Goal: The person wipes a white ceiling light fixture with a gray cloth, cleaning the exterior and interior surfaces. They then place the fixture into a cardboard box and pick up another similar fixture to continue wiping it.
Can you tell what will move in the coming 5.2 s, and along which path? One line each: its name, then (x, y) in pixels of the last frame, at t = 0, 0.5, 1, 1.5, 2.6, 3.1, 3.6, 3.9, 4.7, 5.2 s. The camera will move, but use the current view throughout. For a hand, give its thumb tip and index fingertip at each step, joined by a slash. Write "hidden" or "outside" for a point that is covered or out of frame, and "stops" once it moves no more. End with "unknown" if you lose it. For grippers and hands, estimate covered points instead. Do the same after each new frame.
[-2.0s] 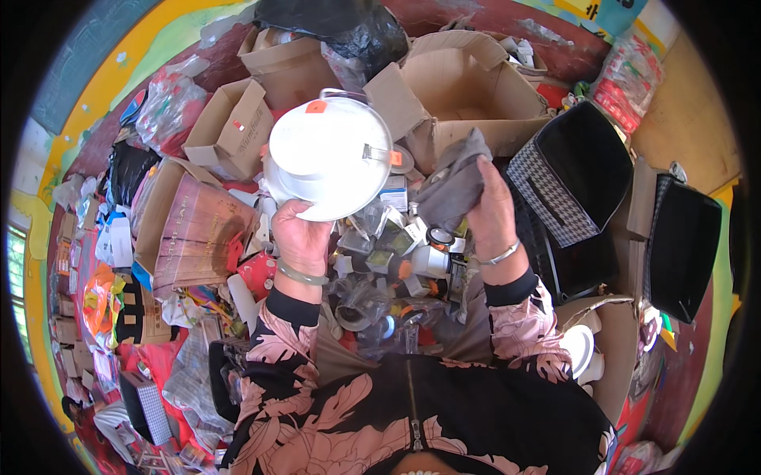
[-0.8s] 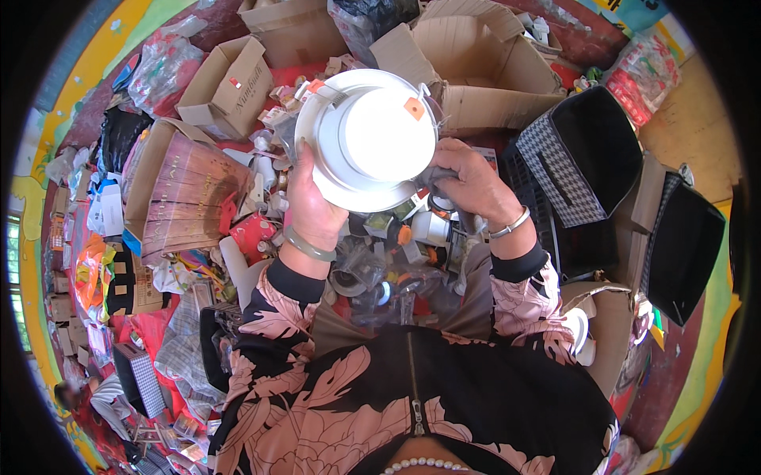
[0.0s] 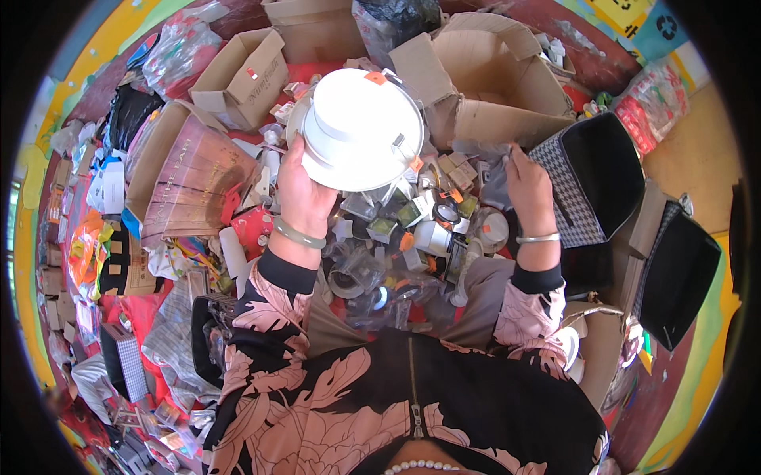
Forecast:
white ceiling light fixture: (357, 129) (334, 123) (339, 119) (372, 121) (355, 109) (384, 133) (405, 175) (415, 167) (417, 182) (407, 183)
gray cloth: (490, 176) (484, 191) (443, 188) (425, 172) (479, 168) (427, 220) (479, 178) (487, 175) (496, 176) (473, 173)
left hand: (299, 135)/(322, 117) (283, 134)/(303, 110) (293, 132)/(312, 109) (323, 137)/(348, 114) (293, 136)/(316, 108) (315, 147)/(339, 118) (351, 164)/(371, 153) (347, 145)/(373, 139) (352, 161)/(372, 149) (349, 158)/(373, 153)
right hand: (509, 157)/(512, 142) (491, 160)/(499, 165) (449, 167)/(445, 181) (419, 193)/(430, 158) (528, 157)/(506, 140) (444, 180)/(436, 155) (473, 168)/(465, 153) (478, 156)/(473, 148) (488, 165)/(482, 135) (470, 163)/(457, 152)

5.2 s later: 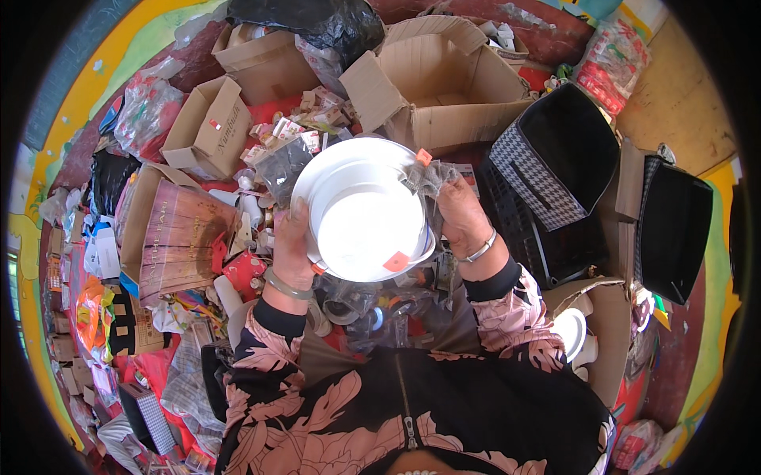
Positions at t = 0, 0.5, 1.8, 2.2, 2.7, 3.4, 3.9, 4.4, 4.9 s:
white ceiling light fixture: (363, 210) (335, 185) (317, 180) (313, 164) (308, 169) (294, 169) (345, 196) (360, 206) (359, 204)
gray cloth: (428, 186) (404, 224) (381, 196) (377, 209) (381, 191) (385, 241) (460, 166) (452, 138) (382, 174)
left hand: (301, 199)/(326, 188) (265, 191)/(292, 173) (260, 191)/(281, 171) (260, 188)/(274, 169) (265, 185)/(281, 170) (254, 185)/(276, 170) (305, 191)/(327, 187) (327, 195)/(343, 195) (326, 194)/(346, 193)
right hand: (422, 177)/(409, 169) (405, 203)/(392, 193) (378, 214)/(369, 169) (391, 199)/(376, 164) (378, 196)/(371, 172) (464, 167)/(423, 152) (546, 128)/(500, 82) (501, 48)/(481, 45) (392, 182)/(373, 139)

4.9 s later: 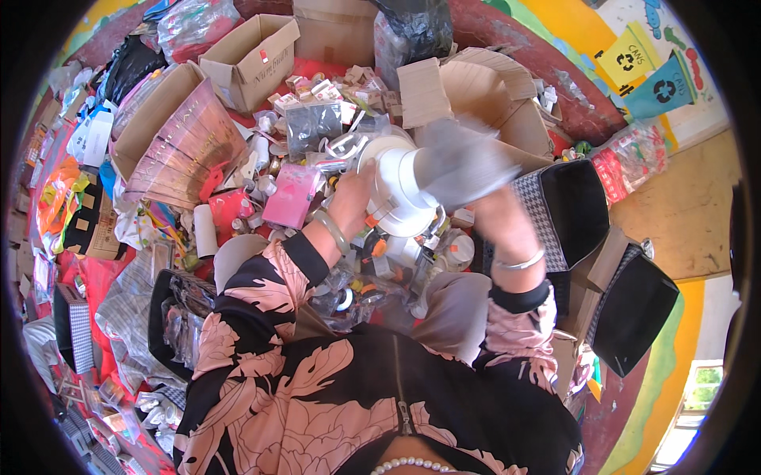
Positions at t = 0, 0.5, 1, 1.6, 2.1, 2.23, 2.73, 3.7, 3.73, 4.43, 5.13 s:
white ceiling light fixture: (396, 183) (401, 140) (413, 157) (392, 152) (422, 153) (419, 156) (412, 154) (412, 164) (412, 160) (409, 164) (364, 142)
gray cloth: (464, 164) (397, 198) (449, 193) (473, 170) (425, 193) (429, 202) (448, 181) (453, 195) (456, 201) (442, 182) (428, 209)
left hand: (371, 162)/(388, 169) (378, 154)/(401, 155) (380, 160)/(393, 163) (356, 137)/(373, 144) (395, 171)/(397, 173) (391, 168)/(393, 168) (385, 170)/(383, 169) (378, 171)/(378, 171) (373, 167)/(375, 167) (384, 170)/(380, 173) (317, 135)/(332, 133)
right hand: (473, 173)/(465, 134) (418, 162)/(453, 130) (488, 143)/(473, 127) (493, 168)/(477, 133) (467, 160)/(467, 142) (486, 157)/(470, 148) (482, 156)/(478, 150) (449, 177)/(451, 160) (448, 176)/(451, 162) (445, 185)/(437, 165) (448, 182)/(445, 173)

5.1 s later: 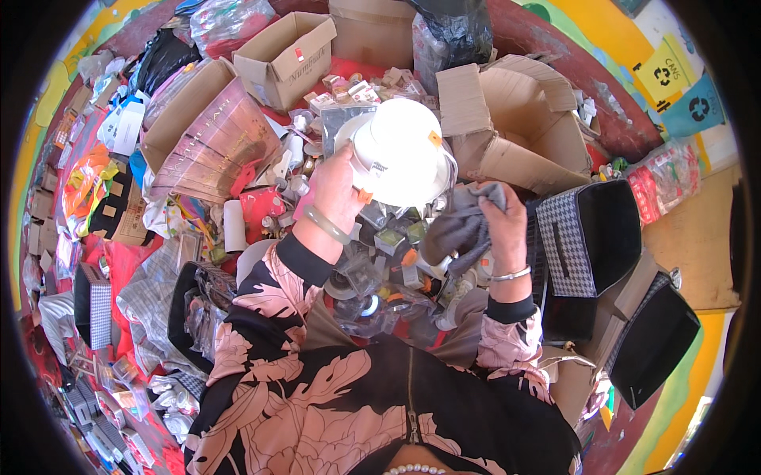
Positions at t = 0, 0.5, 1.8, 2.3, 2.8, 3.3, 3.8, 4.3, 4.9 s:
white ceiling light fixture: (398, 151) (398, 151) (402, 124) (414, 131) (409, 128) (435, 163) (412, 139) (425, 163) (438, 193)
gray cloth: (460, 226) (449, 194) (413, 220) (419, 208) (438, 183) (505, 172) (451, 240) (524, 238) (497, 231)
left hand: (349, 141)/(365, 139) (361, 149)/(380, 141) (362, 139)/(393, 130) (372, 143)/(400, 139) (359, 134)/(376, 122) (385, 153)/(405, 148) (357, 139)/(379, 126) (363, 154)/(388, 138) (378, 171)/(398, 163)
right hand: (482, 199)/(480, 189) (453, 196)/(468, 160) (424, 199)/(418, 184) (438, 203)/(428, 188) (459, 194)/(456, 174) (497, 180)/(496, 168) (482, 227)/(471, 217) (514, 208)/(522, 188) (506, 216)/(493, 190)

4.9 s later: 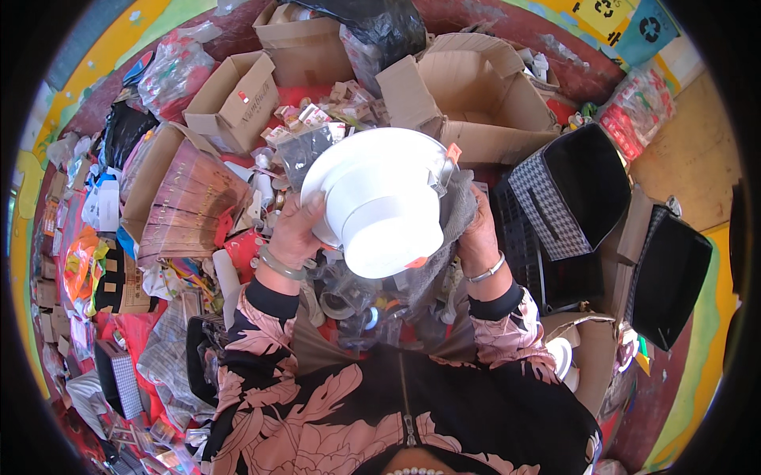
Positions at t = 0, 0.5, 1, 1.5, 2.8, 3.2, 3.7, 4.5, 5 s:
white ceiling light fixture: (379, 199) (383, 213) (382, 245) (381, 254) (375, 257) (377, 259) (381, 261) (373, 225) (379, 230)
gray cloth: (452, 220) (460, 211) (439, 235) (427, 231) (419, 234) (418, 227) (415, 224) (479, 190) (389, 205)
left hand: (315, 196)/(336, 182) (325, 201)/(346, 195) (357, 192)/(361, 207) (370, 206)/(363, 214) (391, 226)/(367, 227) (388, 220)/(369, 224) (389, 216)/(372, 224) (356, 182)/(347, 197) (375, 188)/(358, 209)
right hand: (454, 202)/(439, 179) (459, 201)/(439, 190) (428, 217)/(418, 205) (417, 223)/(412, 210) (433, 232)/(407, 214) (432, 226)/(408, 207) (420, 226)/(411, 209) (494, 175)/(495, 160) (408, 211)/(396, 190)

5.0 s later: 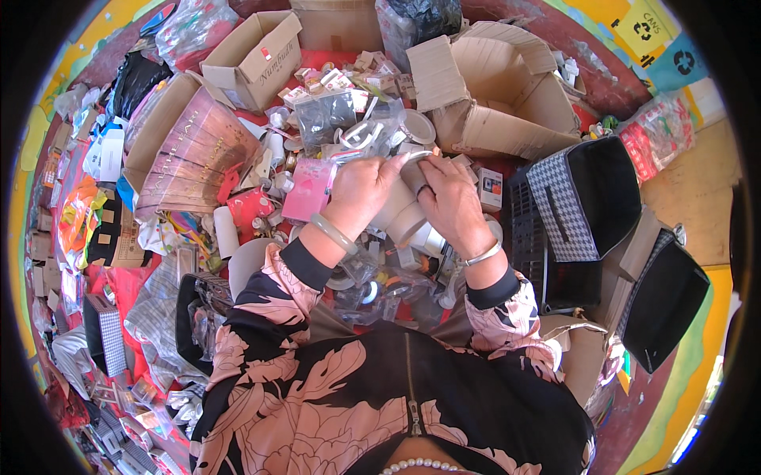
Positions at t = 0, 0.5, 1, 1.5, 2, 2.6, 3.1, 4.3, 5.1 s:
white ceiling light fixture: (402, 202) (394, 194) (400, 195) (399, 199) (402, 192) (407, 208) (404, 223) (414, 198) (443, 125)
gray cloth: (416, 178) (405, 172) (409, 177) (434, 182) (504, 177) (462, 202) (453, 206) (474, 201) (429, 209)
left hand: (405, 158)/(382, 178) (393, 150)/(377, 172) (384, 148)/(382, 173) (388, 146)/(377, 171) (342, 121)/(359, 153) (366, 130)/(381, 146) (391, 149)/(388, 170) (336, 115)/(355, 142) (385, 144)/(405, 130)
right hand: (435, 187)/(425, 164) (418, 194)/(403, 172) (421, 180)/(414, 162) (446, 178)/(433, 164) (531, 165)/(521, 151) (455, 181)/(449, 173) (445, 188)/(442, 179) (476, 180)/(469, 170) (476, 165)/(463, 153)

